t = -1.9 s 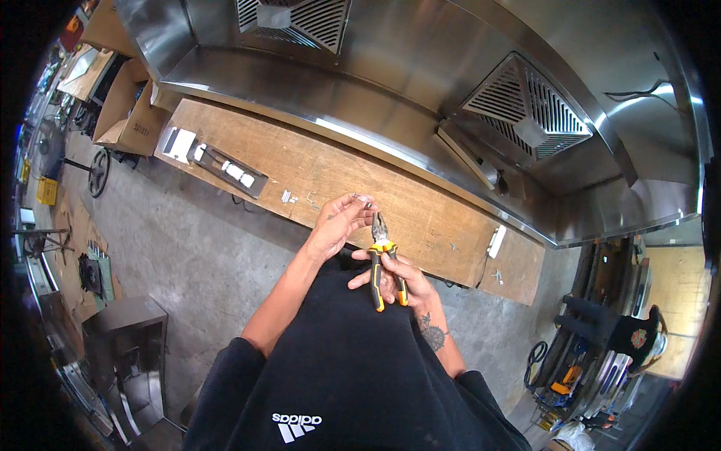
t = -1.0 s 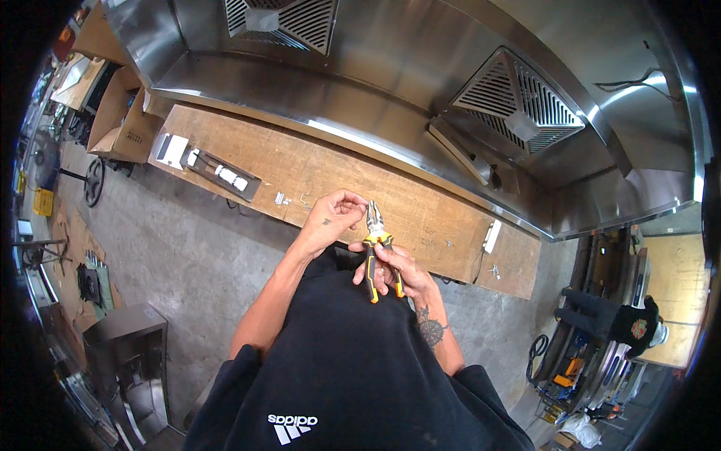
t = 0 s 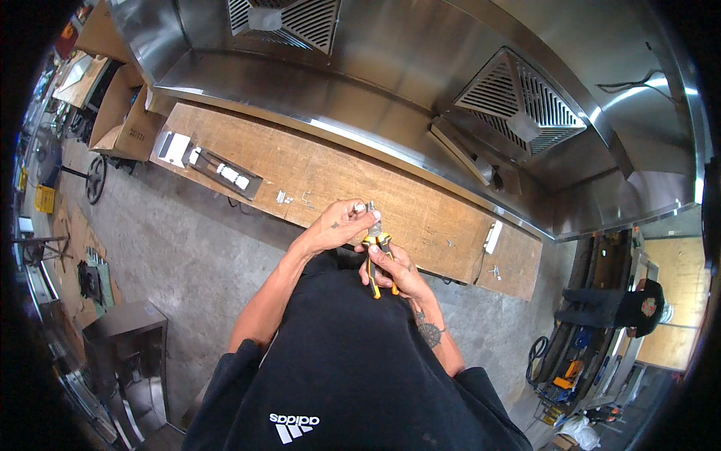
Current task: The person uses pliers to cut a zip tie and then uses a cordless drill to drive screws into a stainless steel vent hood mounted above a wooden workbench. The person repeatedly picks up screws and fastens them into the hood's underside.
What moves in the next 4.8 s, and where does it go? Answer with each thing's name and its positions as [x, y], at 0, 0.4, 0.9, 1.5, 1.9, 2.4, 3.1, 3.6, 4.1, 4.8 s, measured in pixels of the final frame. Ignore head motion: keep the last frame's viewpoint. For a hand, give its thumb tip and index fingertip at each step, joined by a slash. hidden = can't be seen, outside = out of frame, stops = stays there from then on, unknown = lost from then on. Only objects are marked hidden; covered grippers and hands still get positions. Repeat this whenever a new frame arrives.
yellow and black pliers: [377, 242] [374, 241] [377, 238] [393, 244] [396, 243] [421, 257] [501, 273] [504, 288] [465, 323] [458, 324]
small metal clip: [367, 206] [365, 209] [364, 203] [309, 222] [306, 209] hidden hidden hidden hidden hidden
left hand: [375, 216]/[370, 224] [374, 219]/[362, 227] [357, 205]/[360, 201] [306, 223]/[305, 222] [294, 211]/[292, 210] [314, 245]/[312, 247] [325, 257]/[321, 255] [353, 264]/[349, 265] [325, 272]/[323, 273] [297, 302]/[299, 303]
right hand: [375, 248]/[359, 251] [366, 247]/[364, 248] [384, 234]/[354, 240] [400, 242]/[376, 247] [400, 241]/[378, 246] [414, 253]/[396, 255] [496, 267]/[488, 271] [497, 283]/[491, 286] [463, 316]/[456, 316] [456, 315]/[449, 315]

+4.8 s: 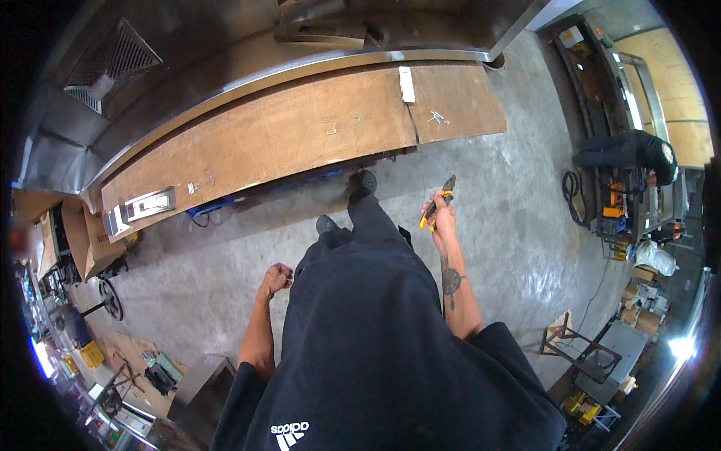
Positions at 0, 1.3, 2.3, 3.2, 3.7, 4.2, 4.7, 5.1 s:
yellow and black pliers: [440, 200] [466, 111] [496, 136] [489, 126] stops
left hand: [287, 272]/[290, 272] [323, 139]/[320, 126] [316, 143]/[313, 132] [318, 142]/[314, 131] [319, 142]/[316, 133] [316, 145]/[313, 139] [305, 254]/[300, 251] [327, 379]/[324, 381]
right hand: [438, 191]/[432, 197] [461, 122]/[477, 116] [485, 131]/[501, 152] [425, 96]/[435, 85] [386, 119]/[383, 108] [387, 119]/[383, 113] [375, 136]/[371, 134] [333, 206]/[330, 204]

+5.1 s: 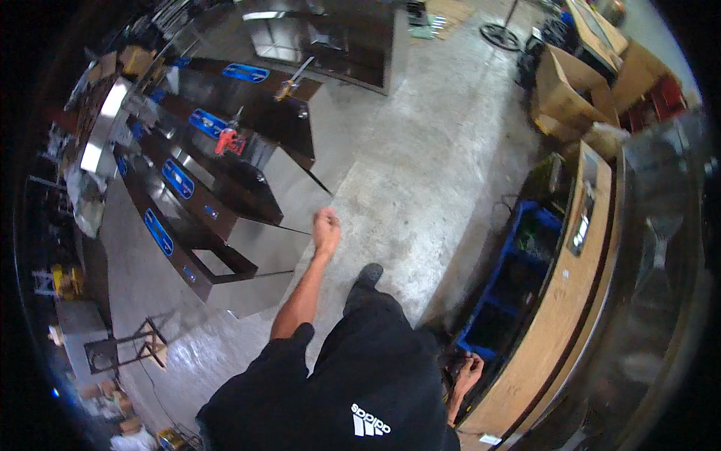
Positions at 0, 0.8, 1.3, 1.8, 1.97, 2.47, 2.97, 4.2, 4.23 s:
red and black cordless drill: [230, 140] [223, 140] [262, 156] outside outside outside outside outside outside
small U-shaped metal clip: hidden hidden [518, 385] [518, 385] [518, 385] [516, 387] hidden [527, 410] [527, 410]
small screw: [505, 406] [505, 406] [505, 406] [505, 406] [505, 406] [505, 406] [502, 404] [532, 419] [532, 419]
left hand: [332, 217]/[330, 211] [239, 136]/[248, 138] [274, 176]/[273, 174] [472, 418]/[489, 415] outside [514, 385]/[516, 385] [496, 394]/[498, 395] [527, 412]/[523, 413] [527, 412]/[523, 414]
right hand: [472, 356]/[473, 353] [423, 357]/[428, 354] [426, 350]/[430, 345] [487, 427]/[496, 433] outside outside [473, 446]/[467, 446] [488, 434]/[485, 436] [489, 435]/[485, 436]

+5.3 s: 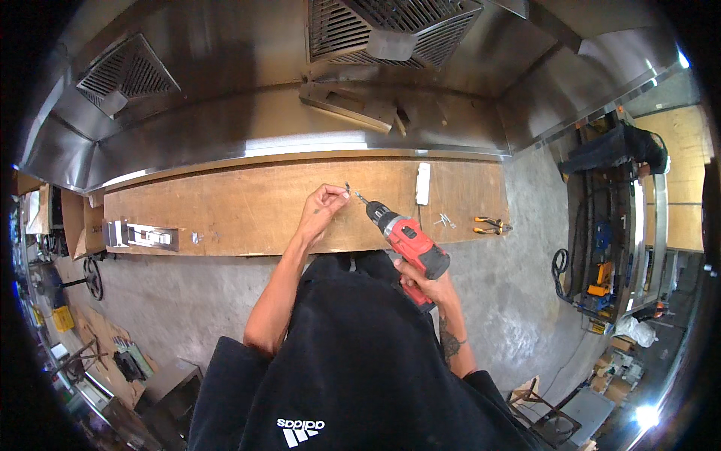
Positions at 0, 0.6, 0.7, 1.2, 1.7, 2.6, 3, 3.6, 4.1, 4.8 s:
red and black cordless drill: [411, 244] [406, 238] [406, 239] [403, 238] [405, 235] [465, 146] [538, 63] [553, 8] outside outside
small U-shaped metal clip: [347, 188] [343, 184] [343, 183] [343, 184] [345, 185] [409, 49] outside hidden hidden hidden
small screw: [358, 195] [346, 191] [345, 191] [344, 190] [346, 191] [417, 59] outside hidden hidden hidden
left hand: [344, 197]/[344, 192] [346, 195]/[341, 171] [346, 195]/[342, 171] [345, 194]/[342, 174] [343, 194]/[343, 175] [395, 64]/[385, 53] outside unknown
right hand: [395, 264]/[402, 259] [389, 261]/[397, 256] [388, 261]/[395, 256] [387, 260]/[393, 256] [388, 257]/[391, 252] [450, 170]/[437, 155] [526, 71]/[496, 43] [562, 16]/outside [548, 0]/outside outside

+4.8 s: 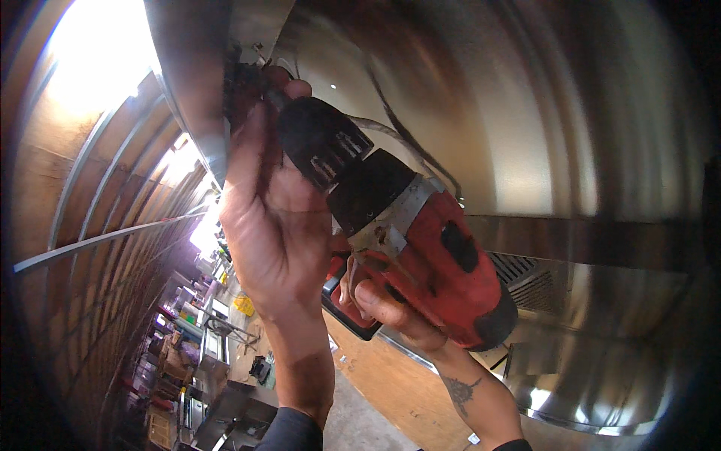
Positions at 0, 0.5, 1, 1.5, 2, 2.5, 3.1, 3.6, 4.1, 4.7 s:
red and black cordless drill: [415, 242] [397, 231] [381, 235] [381, 237] [378, 236] [387, 233] stops
small U-shaped metal clip: [255, 77] [240, 71] [233, 63] [233, 62] [228, 63] [240, 81] [229, 61] [228, 61] [222, 59] [222, 49]
left hand: [244, 132]/[265, 76] [254, 154]/[261, 80] [274, 163]/[234, 84] [271, 170]/[233, 85] [258, 166]/[233, 86] [228, 114]/[176, 87] [223, 95]/[209, 87] [222, 90]/[207, 80] [209, 100]/[204, 90] [221, 74]/[204, 77]
right hand: [344, 297]/[349, 243] [340, 289]/[344, 234] [354, 300]/[357, 244] [369, 318]/[372, 260] [348, 312]/[354, 253] [324, 306]/[331, 246] [314, 299]/[321, 241] [320, 301]/[325, 245] [325, 300]/[332, 245] [319, 287]/[327, 230]

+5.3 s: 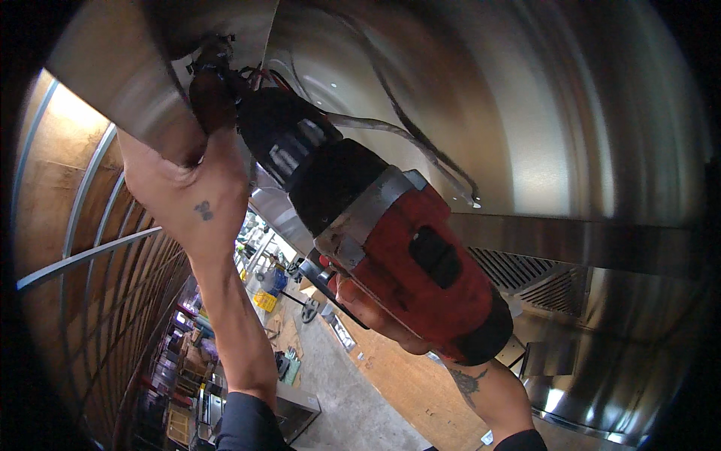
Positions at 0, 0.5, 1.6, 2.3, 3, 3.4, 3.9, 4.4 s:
red and black cordless drill: [389, 237] [406, 232] [419, 217] [408, 213] [409, 213] [405, 215] [434, 235] [444, 341]
small U-shaped metal clip: [213, 60] [216, 59] [239, 67] [223, 64] [217, 63] [218, 67] [226, 58] hidden
left hand: [204, 105]/[193, 94] [221, 91]/[199, 82] [249, 108]/[216, 86] [228, 105]/[198, 86] [221, 102]/[193, 83] [218, 103]/[194, 87] [249, 91]/[192, 70] [251, 85]/[202, 58]
right hand: [318, 294]/[328, 242] [320, 262]/[324, 236] [354, 281]/[345, 278] [338, 284]/[332, 281] [345, 286]/[328, 269] [357, 286]/[329, 260] [372, 300]/[352, 276] [398, 376]/[383, 330]

